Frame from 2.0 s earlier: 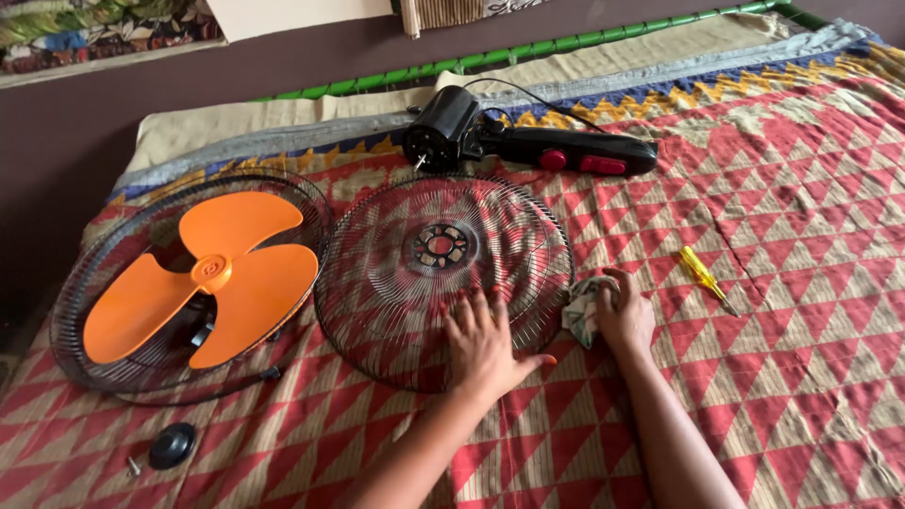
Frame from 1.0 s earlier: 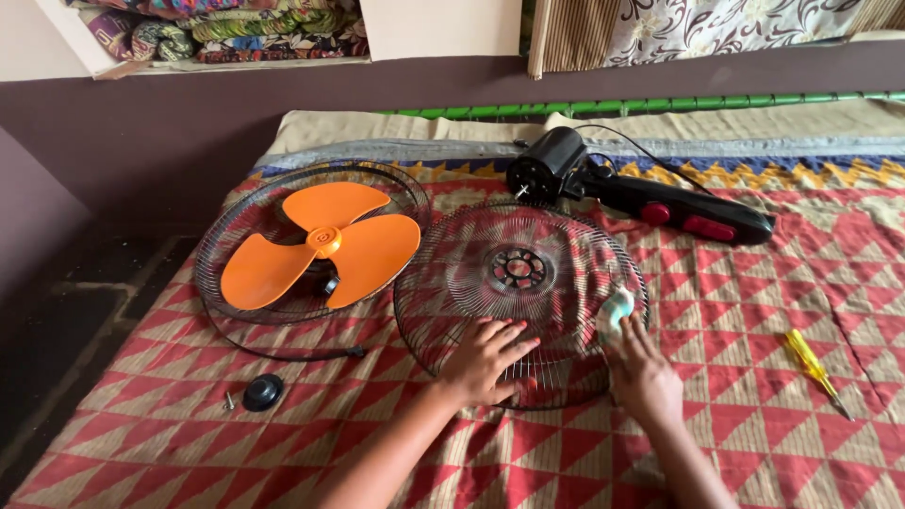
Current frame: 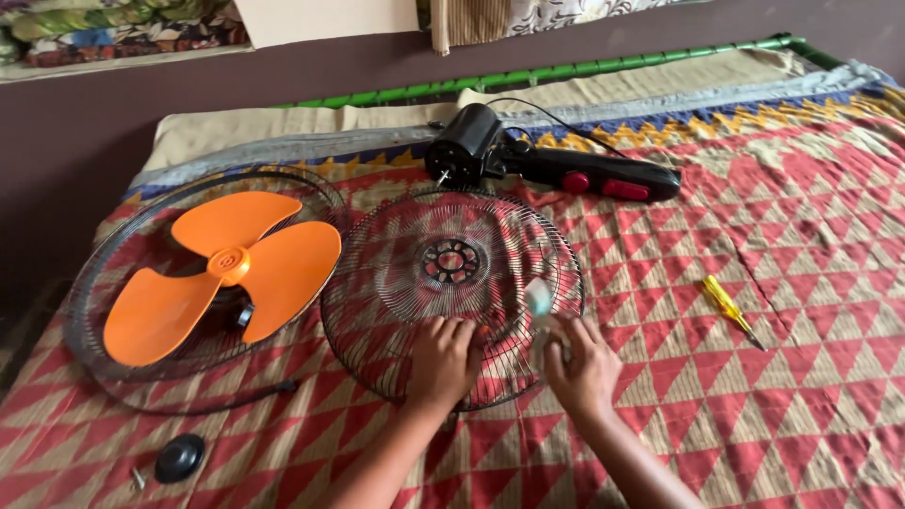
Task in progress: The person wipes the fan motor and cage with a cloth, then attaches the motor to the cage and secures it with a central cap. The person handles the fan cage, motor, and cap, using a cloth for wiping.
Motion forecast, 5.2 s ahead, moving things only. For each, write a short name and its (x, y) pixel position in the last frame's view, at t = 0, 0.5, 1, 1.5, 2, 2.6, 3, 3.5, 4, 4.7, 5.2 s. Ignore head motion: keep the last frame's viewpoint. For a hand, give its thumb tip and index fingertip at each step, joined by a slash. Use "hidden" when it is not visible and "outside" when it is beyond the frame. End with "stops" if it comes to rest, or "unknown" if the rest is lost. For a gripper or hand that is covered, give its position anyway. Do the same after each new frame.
green and white cloth: (540, 311) (558, 252) (556, 246) (562, 253) (565, 272) (570, 281) (561, 300) (590, 323) (560, 303) (568, 307) (564, 282)
left hand: (473, 335)/(472, 322) (493, 337)/(485, 317) (492, 335)/(485, 314) (493, 336)/(486, 315) (492, 333)/(485, 314) (492, 333)/(486, 311) (494, 335)/(487, 315) (498, 335)/(490, 314) (496, 337)/(489, 316) (511, 335)/(488, 303) (526, 333)/(497, 291)
right hand: (557, 340)/(559, 314) (558, 254)/(562, 241) (561, 272)/(550, 251) (574, 284)/(551, 263) (567, 292)/(565, 278) (571, 311)/(556, 291) (571, 334)/(549, 309) (594, 354)/(575, 329) (556, 337)/(546, 312) (568, 323)/(568, 313) (558, 308)/(567, 282)

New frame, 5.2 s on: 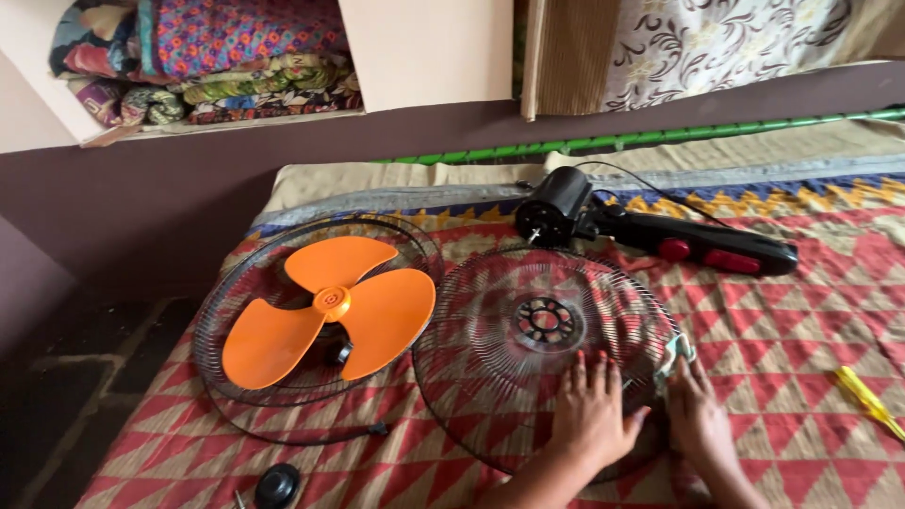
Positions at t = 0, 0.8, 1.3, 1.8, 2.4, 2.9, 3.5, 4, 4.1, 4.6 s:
green and white cloth: (676, 356) (643, 288) (694, 343) (691, 436) outside stops
black wire rear fan cage: (547, 342) (553, 346) (550, 345) (545, 340) (553, 342) (553, 342) (553, 342) (549, 354) (550, 359) (548, 376)
black fan motor with control stem: (604, 219) (604, 219) (604, 219) (604, 219) (604, 219) (604, 219) (612, 227) (611, 247) stops
left hand: (642, 410)/(607, 359) (649, 417)/(614, 367) (651, 411)/(616, 365) (652, 427)/(622, 376) (648, 481)/(626, 406) (655, 472)/(632, 394) (656, 475)/(632, 397) (616, 458)/(615, 413) (615, 464)/(614, 420) (607, 495)/(607, 469)
right hand: (673, 385)/(682, 357) (646, 287)/(651, 287) (700, 354)/(698, 355) (701, 444)/(689, 438) (782, 361)/(794, 336) (716, 281)/(739, 221) (717, 291)/(738, 245) (699, 323)/(729, 306) (693, 327)/(725, 298) (689, 331)/(727, 306)

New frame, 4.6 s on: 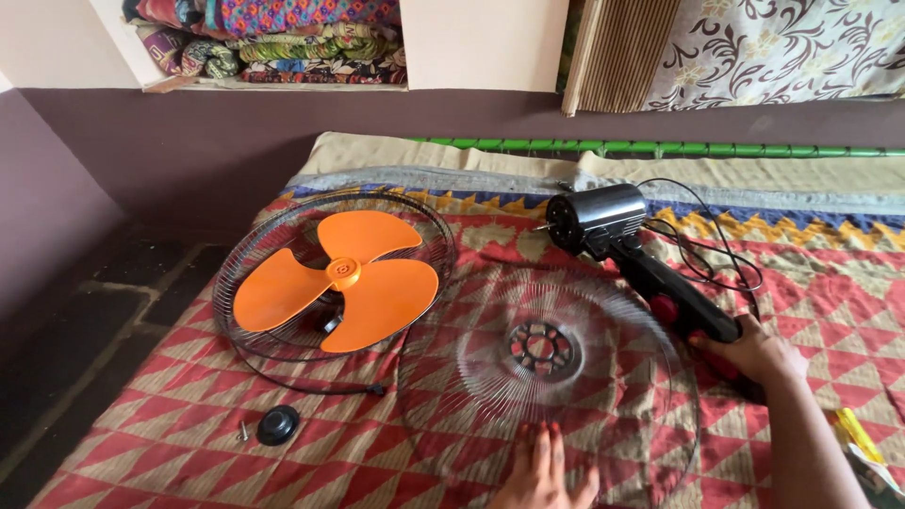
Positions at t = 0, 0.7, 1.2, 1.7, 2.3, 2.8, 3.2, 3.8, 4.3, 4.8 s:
black wire rear fan cage: (543, 366) (573, 324) (497, 254) (589, 298) (623, 357) (657, 318) (598, 260) (511, 250) (445, 263) (573, 273)
black fan motor with control stem: (626, 254) (625, 258) (641, 281) (684, 366) (686, 357) (686, 357) (686, 357) (677, 341) (666, 301) (674, 297)
left hand: (582, 485)/(585, 461) (552, 386)/(593, 345) (300, 219)/(304, 191) (356, 274)/(358, 252) (450, 308)/(462, 305) (445, 305)/(432, 274) (583, 424)/(592, 407) (456, 369)/(461, 349) (375, 330)/(377, 306) (614, 392)/(614, 374)
right hand: (693, 343)/(739, 324) (684, 349)/(725, 322) (734, 392)/(773, 361) (862, 476)/(896, 427) (838, 421)/(808, 399) outside/(889, 385) (810, 360)/(765, 324) (687, 372)/(679, 311) (667, 334)/(668, 289) (677, 326)/(688, 293)

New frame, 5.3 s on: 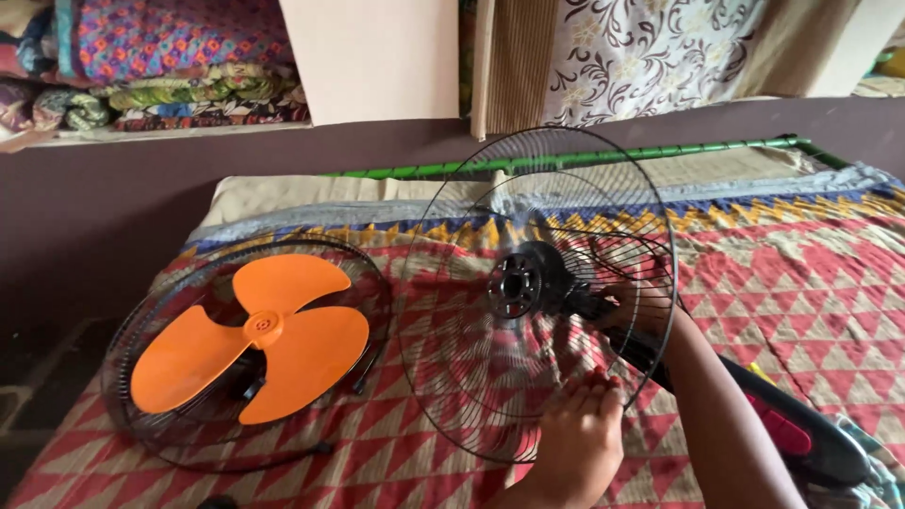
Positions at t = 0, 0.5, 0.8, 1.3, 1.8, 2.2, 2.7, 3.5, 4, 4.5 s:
black wire rear fan cage: (529, 290) (538, 280) (546, 287) (542, 300) (535, 330) (531, 342) (529, 344) (536, 357) (531, 359) (528, 359)
black fan motor with control stem: (585, 300) (591, 306) (593, 308) (594, 315) (593, 330) (595, 334) (597, 336) (593, 384) (584, 388) (592, 399)
left hand: (609, 404)/(611, 392) (616, 393)/(622, 374) (619, 393)/(629, 377) (696, 405)/(665, 359) (528, 317)/(512, 321) (516, 338)/(510, 334) (504, 349)/(512, 323) (508, 316)/(532, 282) (529, 329)/(523, 316) (520, 329)/(520, 313)
right hand: (594, 331)/(600, 297) (602, 337)/(604, 308) (601, 341)/(600, 315) (602, 342)/(598, 316) (602, 354)/(596, 316) (600, 360)/(595, 313) (598, 361)/(600, 313) (595, 414)/(601, 382) (598, 408)/(592, 364) (763, 339)/(689, 321)

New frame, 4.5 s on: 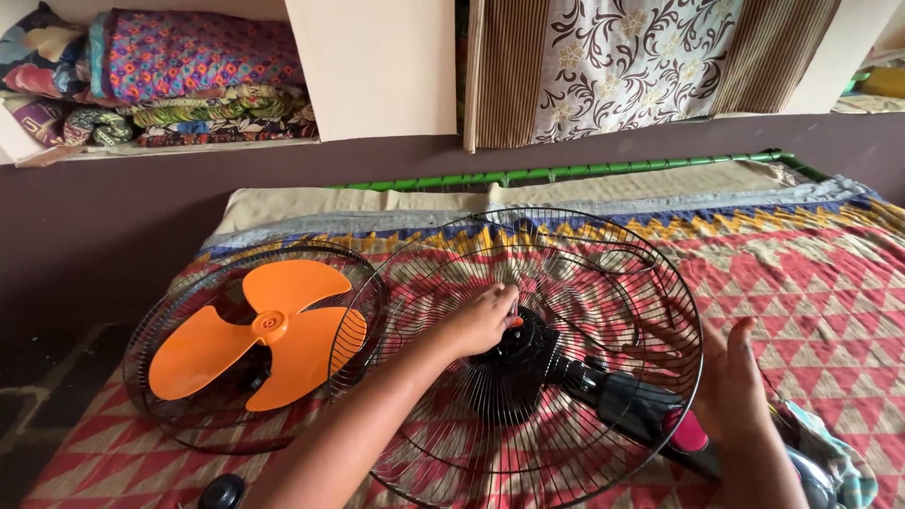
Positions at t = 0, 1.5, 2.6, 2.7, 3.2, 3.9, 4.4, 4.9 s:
left hand: (510, 321)/(511, 306) (509, 329)/(519, 305) (502, 348)/(505, 327) (500, 351)/(504, 333) (467, 339)/(485, 340) (318, 359)/(299, 351) (477, 391)/(469, 356) (473, 413)/(465, 381)
right hand: (722, 323)/(660, 309) (590, 350)/(581, 303) (536, 338)/(526, 319) (539, 336)/(529, 323) (540, 341)/(535, 332) (535, 349)/(528, 312) (556, 354)/(545, 310) (539, 440)/(532, 403)

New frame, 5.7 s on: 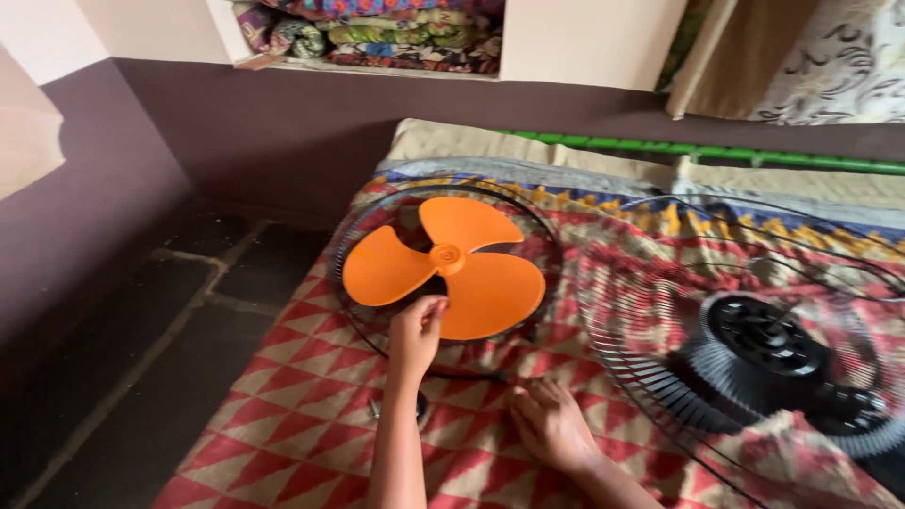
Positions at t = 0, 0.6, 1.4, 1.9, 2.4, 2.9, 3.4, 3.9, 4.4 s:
black ring-shaped locking cap: (437, 305) (430, 302) (538, 395) outside (777, 504) (792, 491) outside outside (798, 454)
left hand: (447, 302)/(447, 298) (401, 291)/(406, 289) (552, 389)/(558, 368) outside outside outside outside outside (789, 439)/(762, 397)
right hand: (516, 411)/(515, 395) (438, 313)/(433, 299) (570, 449)/(567, 433) outside outside outside outside outside outside

